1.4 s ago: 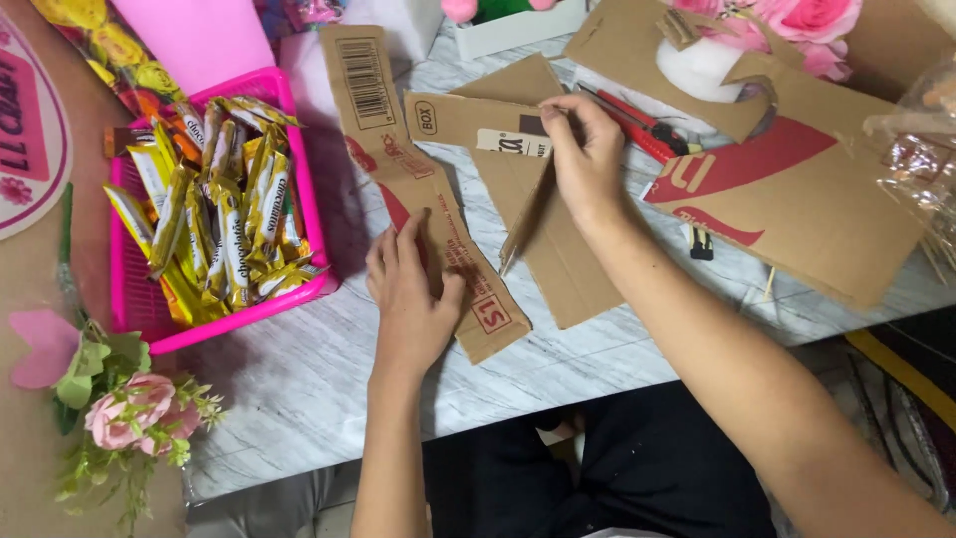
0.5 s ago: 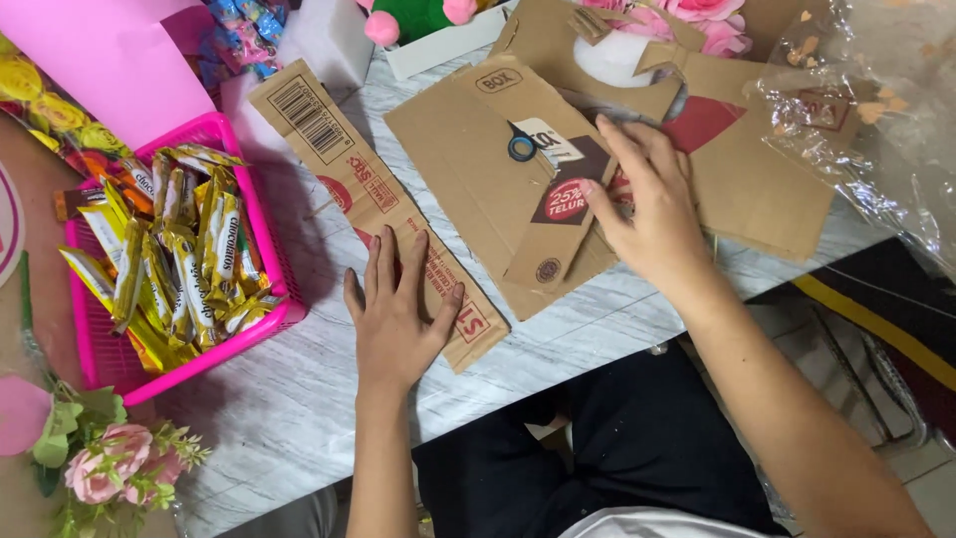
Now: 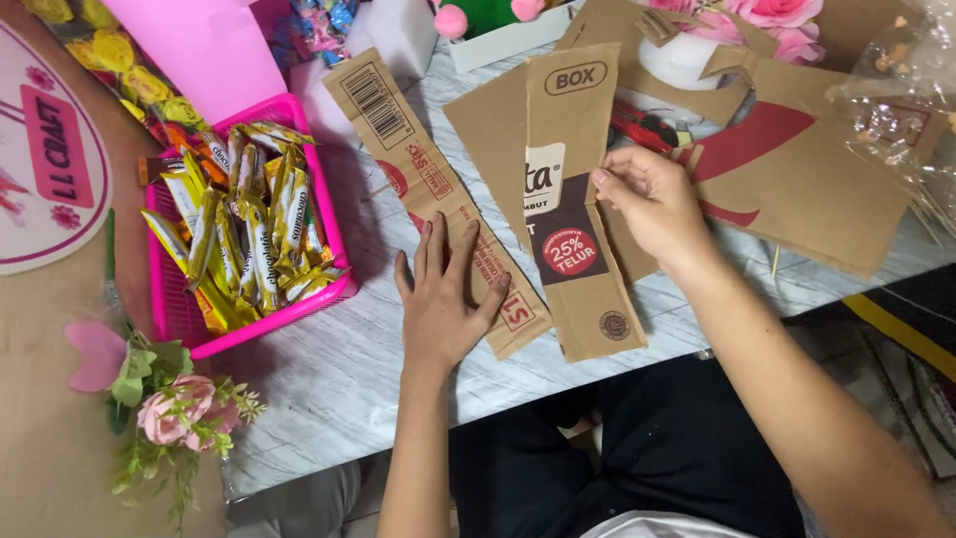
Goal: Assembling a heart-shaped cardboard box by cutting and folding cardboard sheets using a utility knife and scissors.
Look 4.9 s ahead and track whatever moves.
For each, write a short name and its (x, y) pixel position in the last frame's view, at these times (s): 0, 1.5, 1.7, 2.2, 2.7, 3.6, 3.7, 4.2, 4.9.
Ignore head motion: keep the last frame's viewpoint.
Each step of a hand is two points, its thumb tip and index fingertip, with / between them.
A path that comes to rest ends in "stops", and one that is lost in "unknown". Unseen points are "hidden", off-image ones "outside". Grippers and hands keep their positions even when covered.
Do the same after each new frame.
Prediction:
narrow cardboard strip with barcode: (436, 202) (434, 199) (432, 200) (433, 199) (431, 192) (427, 203) (427, 203) (419, 194) (522, 354)
cardboard strip with BOX and 25% print: (571, 202) (520, 200) (528, 192) (525, 195) (523, 196) (522, 189) (526, 189) (498, 185) (424, 220)
wide plain cardboard rectangle: (505, 157) (505, 157) (499, 157) (497, 158) (496, 151) (528, 160) (540, 159) (537, 209) (447, 378)
left hand: (513, 278)/(477, 224) (523, 241)/(473, 184) (533, 242)/(487, 186) (531, 236)/(484, 180) (530, 236)/(481, 183) (515, 169)/(503, 188) (518, 170)/(495, 181) (470, 182)/(460, 168) (439, 253)/(401, 230)
right hand: (596, 177)/(598, 170) (506, 213)/(521, 169) (522, 203)/(528, 156) (518, 201)/(517, 158) (517, 200)/(516, 159) (525, 204)/(518, 159) (526, 204)/(518, 158) (532, 192)/(540, 136) (501, 270)/(513, 165)

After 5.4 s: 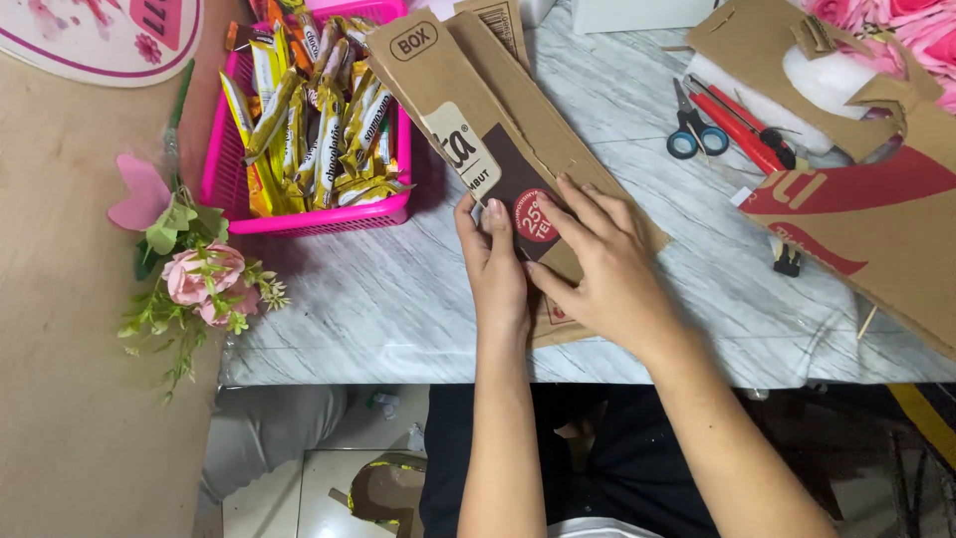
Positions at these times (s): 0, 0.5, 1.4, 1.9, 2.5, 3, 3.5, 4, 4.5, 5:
narrow cardboard strip with barcode: (496, 30) (493, 150) stops
cardboard strip with BOX and 25% print: (490, 167) (594, 200) (625, 144) (561, 130) (519, 168) (515, 215) (527, 197) (558, 165) stops
wide plain cardboard rectangle: (545, 149) (508, 171) (534, 176) (502, 171) (543, 170) (560, 180) (579, 172) (625, 156) (620, 154) (612, 157)
left hand: (494, 209)/(483, 188) (523, 208)/(447, 170) (541, 215)/(560, 196) (573, 226)/(542, 181) (533, 209)/(488, 162) (509, 231)/(454, 188) (525, 225)/(476, 188) (545, 214)/(503, 162) (548, 214)/(501, 153) (557, 224)/(508, 158)
right hand: (531, 270)/(536, 205) (612, 218)/(611, 181) (652, 185)/(659, 132) (606, 182)/(609, 127) (586, 211)/(579, 166) (577, 226)/(593, 166) (565, 241)/(622, 144) (596, 221)/(676, 123) (594, 218)/(673, 127) (582, 209)/(608, 149)

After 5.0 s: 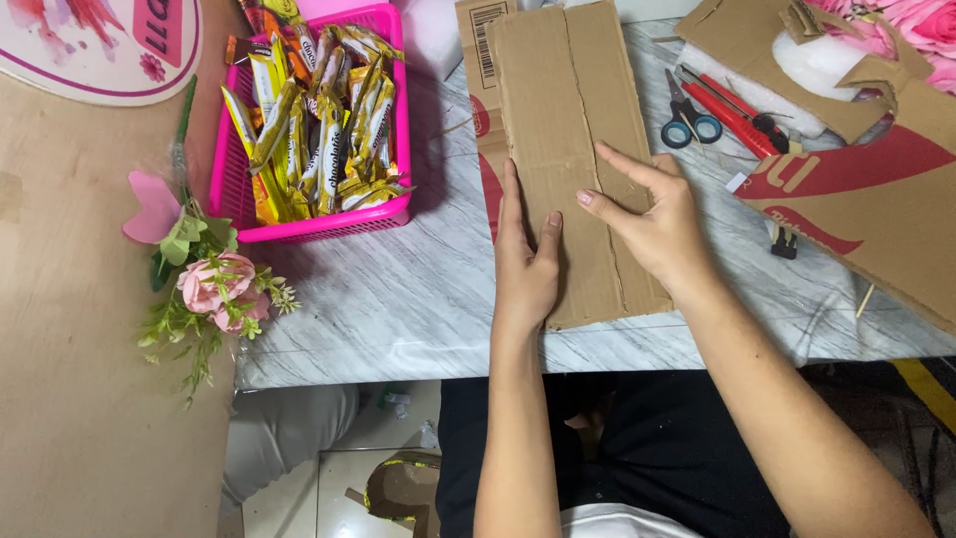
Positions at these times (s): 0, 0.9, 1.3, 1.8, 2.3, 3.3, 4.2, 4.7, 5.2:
red utility knife: (732, 115) (732, 115) (732, 115) (732, 115) (732, 115) (732, 115) (713, 103) (664, 145) (642, 153)
left hand: (555, 217)/(504, 156) (547, 221)/(509, 163) (545, 218)/(508, 164) (545, 217)/(507, 164) (543, 217)/(506, 163) (542, 216)/(527, 157) stops
right hand: (579, 202)/(602, 142) (585, 196)/(601, 147) (575, 206)/(595, 149) (575, 209)/(595, 151) (577, 212)/(594, 149) (596, 194)/(621, 136) (713, 136)/(739, 114) (660, 165)/(649, 155) (652, 170)/(641, 179)

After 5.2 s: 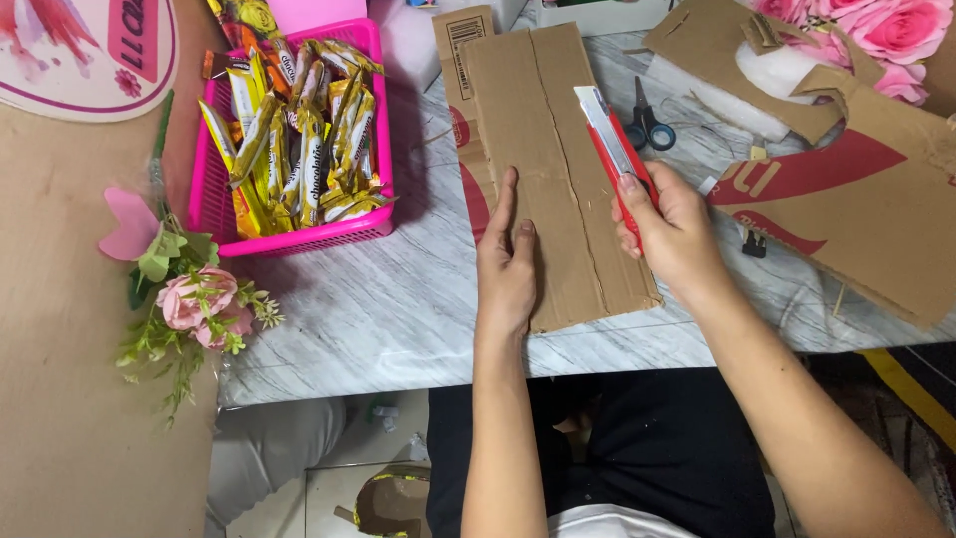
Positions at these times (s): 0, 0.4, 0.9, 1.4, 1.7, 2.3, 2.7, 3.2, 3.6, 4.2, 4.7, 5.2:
red utility knife: (615, 161) (614, 165) (619, 168) (607, 172) (612, 175) (605, 173) (600, 176) (602, 176) (603, 178) (622, 159) stops
right hand: (626, 178)/(616, 186) (640, 166)/(615, 181) (637, 171)/(616, 180) (633, 163)/(614, 191) (637, 176)/(610, 181) (613, 198)/(623, 168) (612, 202)/(611, 179) (607, 199)/(616, 184) (631, 185)/(633, 163) (652, 171)/(643, 156) (624, 187)/(631, 173) (627, 183)/(635, 174)

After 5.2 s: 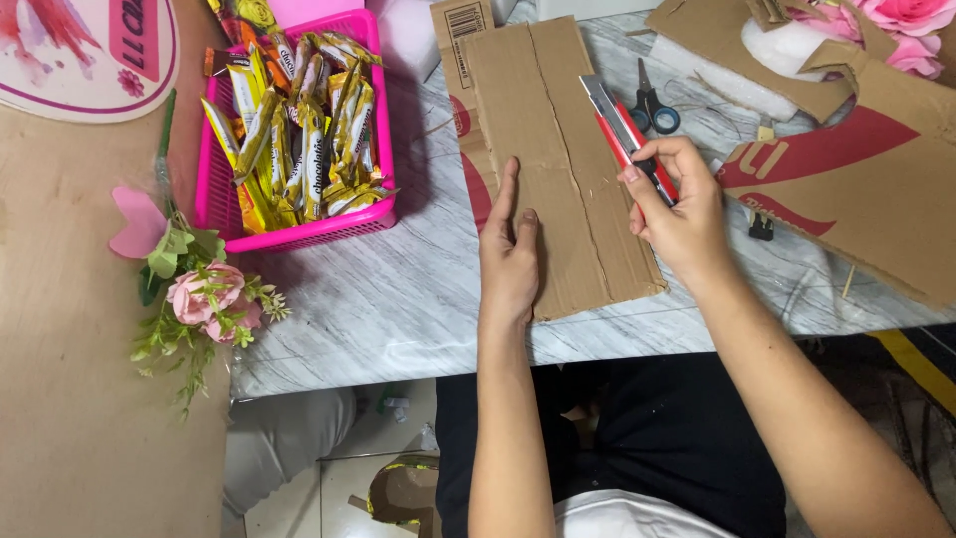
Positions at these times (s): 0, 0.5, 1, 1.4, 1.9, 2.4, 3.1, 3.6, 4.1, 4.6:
cardboard strip with BOX and 25% print: (535, 164) (534, 165) (531, 163) (537, 147) (525, 149) (512, 153) (519, 153) (509, 153) stops
wide plain cardboard rectangle: (590, 157) (587, 162) (586, 156) (597, 138) (581, 136) (567, 138) (573, 138) (564, 136) stops
red utility knife: (629, 143) (636, 145) (636, 145) (675, 123) (681, 144) (632, 166) (667, 158) (663, 138) (663, 179) (663, 179)
large cardboard sheet with red print and cutout: (836, 154) (836, 154) (836, 154) (836, 154) (836, 154) (836, 154) (836, 154) (836, 154) (848, 122) (831, 132)
left hand: (526, 218)/(506, 159) (528, 215)/(508, 159) (540, 214)/(506, 157) (544, 206)/(508, 144) (538, 203)/(494, 146) (531, 207)/(484, 153) (534, 209)/(491, 153) (530, 210)/(483, 156) (522, 207)/(479, 160) (523, 205)/(481, 160)
right hand: (629, 168)/(637, 159) (627, 172)/(630, 142) (631, 177)/(652, 128) (659, 165)/(692, 117) (645, 182)/(681, 133) (625, 198)/(645, 139) (651, 180)/(690, 126) (653, 157)/(674, 104) (631, 129)/(667, 108) (616, 138)/(649, 98)

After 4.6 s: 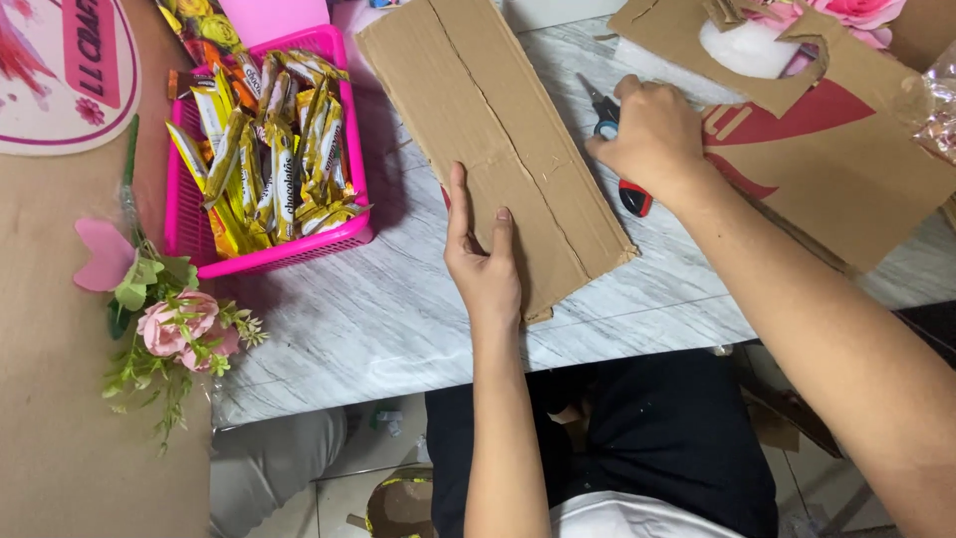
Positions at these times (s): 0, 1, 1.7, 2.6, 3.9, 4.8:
cardboard strip with BOX and 25% print: (478, 161) (468, 162) (470, 159) (465, 159) (439, 158) (414, 169)
wide plain cardboard rectangle: (533, 142) (522, 142) (524, 138) (515, 134) (490, 127) (468, 126)
small scissors with blue-black handles: (603, 109) (582, 220) (616, 190) (565, 203) (612, 191) (623, 169)
left hand: (500, 213)/(455, 170) (499, 215)/(446, 168) (499, 213)/(443, 166) (495, 216)/(441, 168) (476, 216)/(416, 180) (487, 214)/(391, 187)
right hand: (591, 142)/(620, 101) (590, 242)/(591, 199) (613, 199)/(629, 189) (592, 208)/(597, 198) (638, 194)/(636, 185) (658, 179)/(644, 147)

